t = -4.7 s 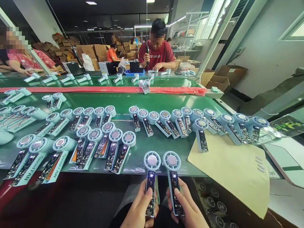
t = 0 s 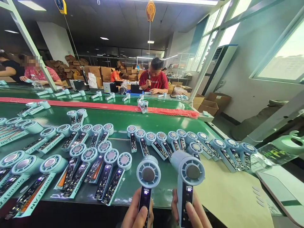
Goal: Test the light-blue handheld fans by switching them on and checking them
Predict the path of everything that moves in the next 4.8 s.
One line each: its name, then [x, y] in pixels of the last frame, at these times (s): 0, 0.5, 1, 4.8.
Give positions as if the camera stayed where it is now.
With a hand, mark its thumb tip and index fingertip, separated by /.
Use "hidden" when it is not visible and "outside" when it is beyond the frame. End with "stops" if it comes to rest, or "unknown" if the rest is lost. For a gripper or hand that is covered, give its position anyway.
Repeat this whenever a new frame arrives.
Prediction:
light-blue handheld fan: hidden [151, 198] [151, 192] [138, 173]
light-blue handheld fan: hidden hidden [187, 192] [155, 183]

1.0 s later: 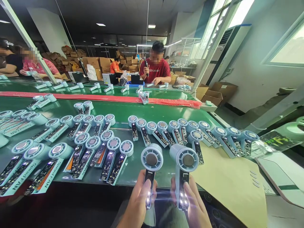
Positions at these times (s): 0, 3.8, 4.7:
light-blue handheld fan: [150, 174] [139, 158] [143, 169]
light-blue handheld fan: [184, 174] [155, 167] [156, 166]
left hand: [149, 177]/[154, 174] [141, 179]/[141, 168] [142, 173]/[136, 157]
right hand: [184, 183]/[179, 170] [164, 172]/[172, 155] [157, 168]/[164, 153]

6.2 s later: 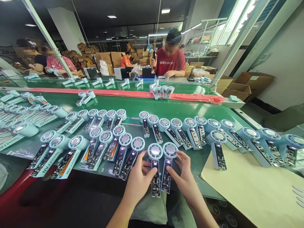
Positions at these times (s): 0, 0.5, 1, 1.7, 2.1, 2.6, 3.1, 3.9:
light-blue handheld fan: [155, 166] [154, 164] [153, 159] [154, 156] stops
light-blue handheld fan: [181, 132] [181, 132] [181, 132] [181, 132] [186, 128] [198, 128] [196, 185] [205, 187]
light-blue handheld fan: [218, 148] [218, 148] [218, 148] [219, 145] [227, 146] [253, 163] [222, 207] [230, 166]
left hand: [154, 167]/[148, 152] [153, 163]/[146, 150] [152, 158]/[145, 147] [201, 144]/[194, 140] [192, 149]/[187, 138] [199, 148]/[193, 136] [181, 214]/[190, 193] [210, 216]/[177, 175]
right hand: [170, 164]/[176, 152] [169, 164]/[175, 152] [167, 161]/[173, 151] [212, 154]/[217, 155] [222, 153]/[225, 155] [252, 175]/[242, 175] [230, 220]/[212, 205] [234, 177]/[234, 167]

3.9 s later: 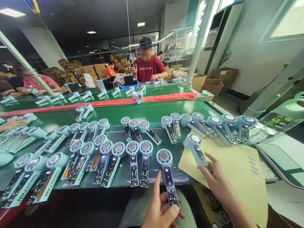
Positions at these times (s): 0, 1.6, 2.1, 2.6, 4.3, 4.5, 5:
light-blue handheld fan: [168, 176] [154, 129] [153, 129] [155, 129] [159, 128] stops
light-blue handheld fan: [199, 154] [186, 135] [186, 135] [186, 135] [179, 177] [186, 178] [195, 187]
light-blue handheld fan: [114, 163] [114, 163] [114, 163] [114, 163] [100, 168] [129, 177] [167, 189]
left hand: [177, 202]/[157, 173] [105, 173]/[110, 164] unknown
right hand: [200, 162]/[203, 154] [155, 128]/[156, 122] [155, 128]/[157, 122] [155, 127]/[155, 120] [181, 184]/[174, 180] [188, 185]/[180, 179] [196, 196]/[191, 184]

